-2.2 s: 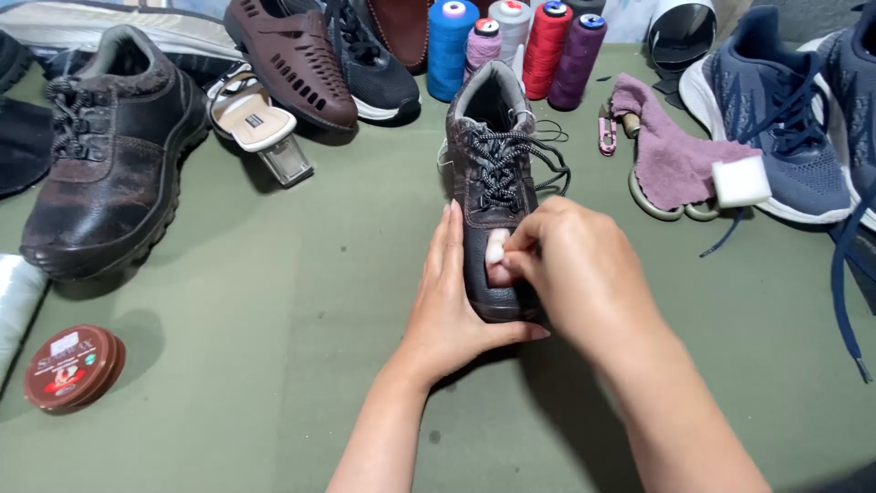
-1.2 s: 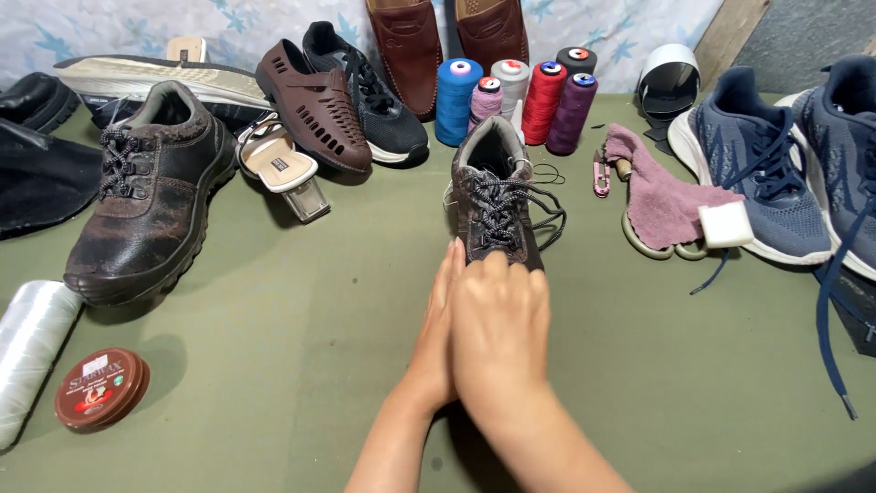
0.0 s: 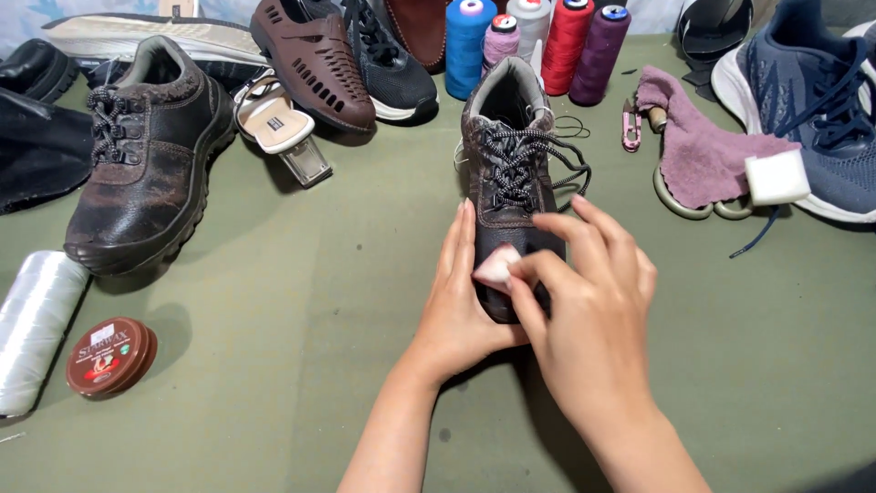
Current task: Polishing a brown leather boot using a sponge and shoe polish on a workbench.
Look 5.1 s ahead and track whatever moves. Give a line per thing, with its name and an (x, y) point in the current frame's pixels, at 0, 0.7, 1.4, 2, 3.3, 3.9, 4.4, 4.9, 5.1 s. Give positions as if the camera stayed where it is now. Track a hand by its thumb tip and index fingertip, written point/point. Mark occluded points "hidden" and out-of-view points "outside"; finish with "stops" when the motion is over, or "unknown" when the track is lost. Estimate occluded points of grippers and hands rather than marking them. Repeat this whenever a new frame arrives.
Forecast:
white sponge stained with brown polish: (497, 267) (576, 262) (516, 257) (508, 258) (592, 265) (522, 246) (515, 242) (520, 244) (516, 249)
left hand: (538, 329)/(463, 206) (550, 336)/(464, 202) (542, 329)/(464, 202) (529, 319)/(465, 204) (554, 337)/(467, 200) (546, 335)/(466, 201) (532, 321)/(465, 203) (539, 324)/(468, 205) (542, 329)/(468, 205)
right hand: (513, 281)/(517, 284) (602, 273)/(604, 268) (508, 273)/(520, 278) (498, 267)/(515, 264) (614, 299)/(622, 291) (518, 253)/(535, 256) (507, 288)/(511, 241) (512, 281)/(521, 236) (520, 281)/(519, 247)

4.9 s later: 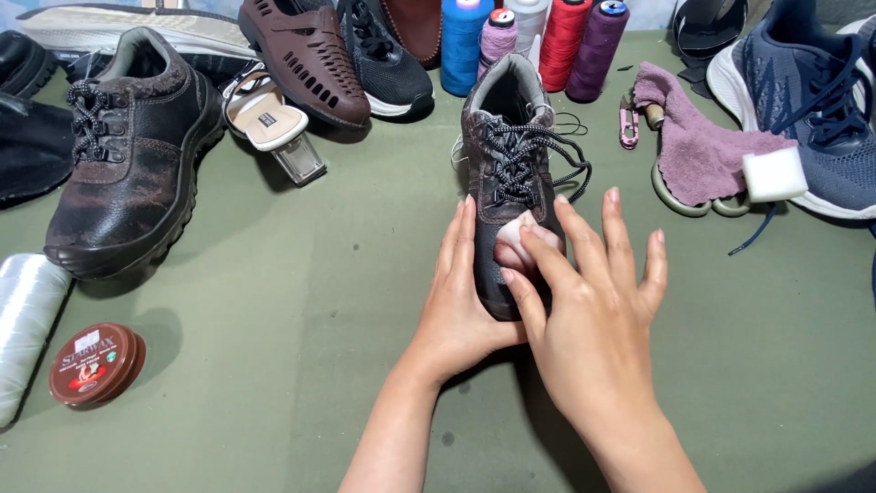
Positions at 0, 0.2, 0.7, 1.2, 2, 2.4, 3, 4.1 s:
white sponge stained with brown polish: (521, 241) (518, 246) (538, 242) (524, 263) (509, 263) (509, 265) stops
left hand: (540, 321)/(468, 202) (543, 326)/(467, 202) (553, 335)/(464, 201) (542, 323)/(465, 201) (514, 275)/(465, 204) (519, 283)/(467, 203) (523, 291)/(467, 202) (529, 311)/(464, 200)
right hand: (514, 278)/(522, 233) (522, 278)/(520, 243) (547, 269)/(551, 234) (517, 276)/(534, 279) (505, 271)/(506, 281) (510, 293)/(505, 279) (512, 301)/(510, 277) (517, 309)/(515, 289)

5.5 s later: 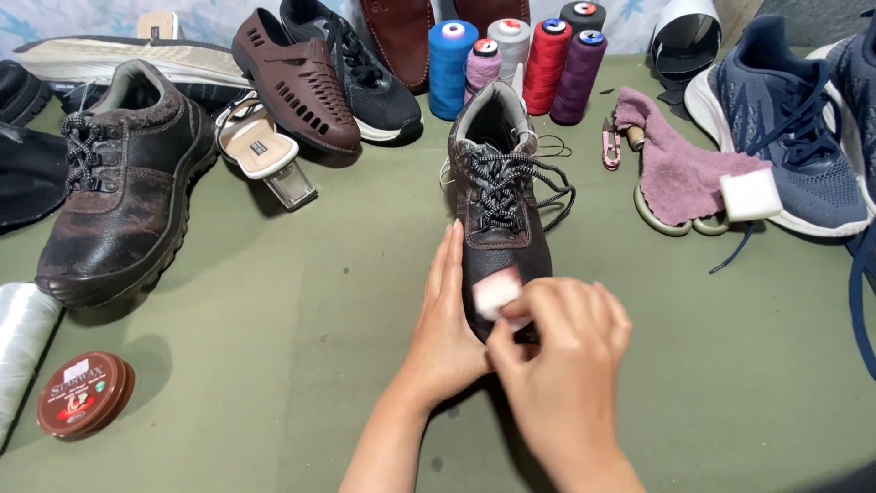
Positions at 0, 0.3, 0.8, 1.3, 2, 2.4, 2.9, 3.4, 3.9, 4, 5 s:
dark brown leather boot with speckled laces: (498, 211) (501, 204) (504, 207) (501, 208) (504, 209) (485, 216) (431, 257) (432, 258) (493, 230) (530, 197) (524, 218)
white sponge stained with brown polish: (497, 292) (493, 270) (497, 281) (519, 288) (622, 262) (632, 261) (606, 270) (579, 281) (601, 273) (607, 274) (532, 237)
left hand: (516, 330)/(456, 228) (513, 315)/(458, 224) (516, 323)/(459, 225) (536, 346)/(458, 224) (562, 313)/(444, 254) (515, 307)/(459, 263) (386, 328)/(414, 308) (385, 336)/(411, 305) (451, 313)/(466, 283) (466, 276)/(484, 259) (457, 286)/(421, 233)
right hand: (507, 329)/(514, 322) (498, 293)/(505, 293) (499, 307)/(507, 281) (538, 321)/(547, 300) (631, 287)/(681, 264) (641, 285)/(689, 269) (619, 290)/(651, 272) (590, 298)/(618, 277) (610, 294)/(650, 273) (616, 294)/(657, 274) (533, 259)/(545, 223)

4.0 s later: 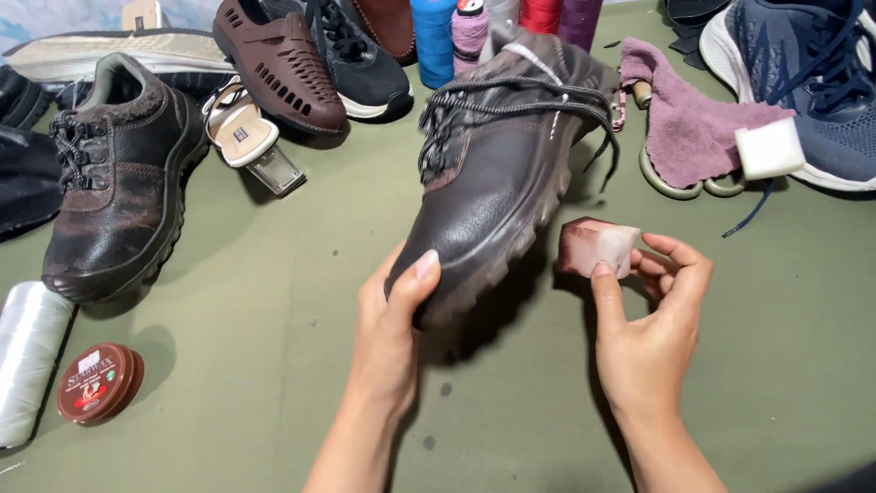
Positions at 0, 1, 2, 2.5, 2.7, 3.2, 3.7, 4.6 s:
dark brown leather boot with speckled laces: (502, 171) (503, 194) (515, 207) stops
white sponge stained with brown polish: (597, 248) (508, 214) (490, 257) (533, 245) (577, 235) (511, 263) (509, 266) (480, 273)
left hand: (435, 259)/(462, 240) (434, 269)/(400, 216) (447, 278)/(412, 234) (456, 283)/(429, 242) (458, 283)/(431, 242) (449, 278)/(429, 245) (442, 271)/(429, 244) (441, 272)/(428, 245)
right hand: (606, 269)/(650, 246) (510, 237)/(521, 198) (484, 276)/(496, 251) (529, 266)/(541, 243) (582, 243)/(604, 215) (502, 282)/(522, 273) (503, 282)/(520, 271) (473, 302)/(480, 282)

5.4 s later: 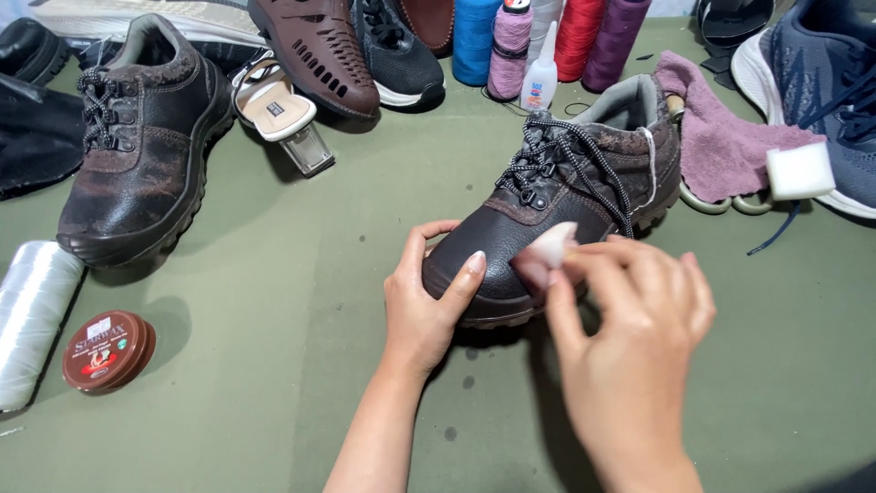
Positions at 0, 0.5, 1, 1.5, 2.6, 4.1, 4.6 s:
white sponge stained with brown polish: (545, 256) (548, 268) (550, 269) (553, 266) (549, 270) (622, 239) (553, 269)
right hand: (551, 280)/(561, 266) (570, 284)/(571, 270) (558, 317)/(566, 278) (552, 318)/(559, 285) (511, 337)/(551, 279) (625, 252)/(672, 218) (543, 287)/(563, 258)

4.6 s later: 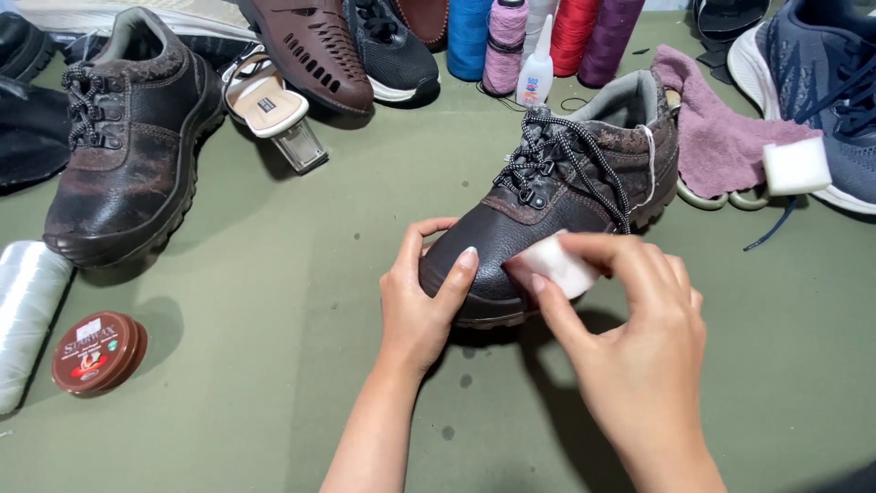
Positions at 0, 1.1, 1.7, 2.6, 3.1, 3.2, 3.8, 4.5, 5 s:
white sponge stained with brown polish: (552, 267) (545, 282) (578, 266) (573, 264) (551, 277) (568, 271) (624, 258) (573, 274) (621, 292)
right hand: (541, 285)/(561, 256) (554, 297)/(561, 246) (583, 278)/(599, 228) (573, 276)/(601, 226) (528, 292)/(564, 250) (549, 282)/(583, 237) (603, 268)/(642, 231) (541, 278)/(590, 242) (621, 310)/(606, 243)

